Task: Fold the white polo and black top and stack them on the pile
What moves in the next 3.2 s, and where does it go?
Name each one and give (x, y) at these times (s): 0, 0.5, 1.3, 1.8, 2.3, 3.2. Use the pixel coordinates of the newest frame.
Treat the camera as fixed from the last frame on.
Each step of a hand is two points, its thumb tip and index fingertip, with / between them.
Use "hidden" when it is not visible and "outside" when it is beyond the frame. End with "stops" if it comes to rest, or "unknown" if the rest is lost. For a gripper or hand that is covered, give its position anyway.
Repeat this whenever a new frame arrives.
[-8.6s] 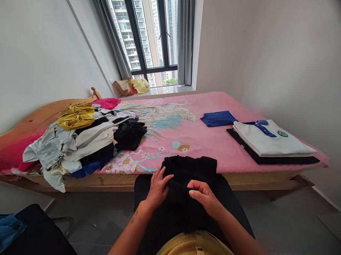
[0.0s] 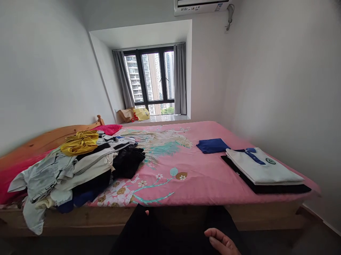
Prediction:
black short-sleeved top: hidden hidden (186, 158) (178, 179) (178, 182) (178, 182)

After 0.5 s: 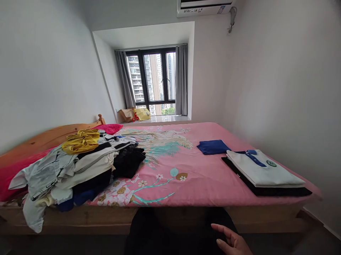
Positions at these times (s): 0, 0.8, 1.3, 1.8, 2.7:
black short-sleeved top: hidden (188, 158) (179, 179) (179, 182) (179, 182)
right hand: (217, 240)/(211, 226) (251, 166)/(253, 163) (177, 220)/(173, 218) (177, 220)/(179, 229) (176, 218)/(181, 225)

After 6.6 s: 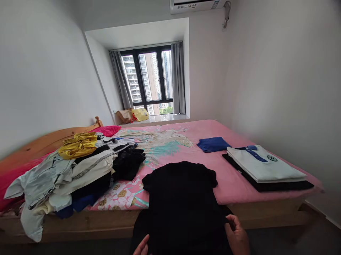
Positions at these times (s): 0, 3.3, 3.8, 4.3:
black short-sleeved top: (183, 205) (182, 168) (189, 164) (200, 158)
right hand: (225, 221)/(226, 218) (233, 197)/(227, 192) unknown

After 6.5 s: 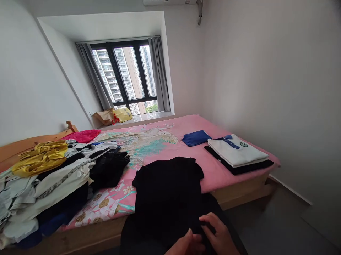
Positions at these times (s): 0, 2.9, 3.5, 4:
black short-sleeved top: (168, 195) hidden (177, 127) (177, 175)

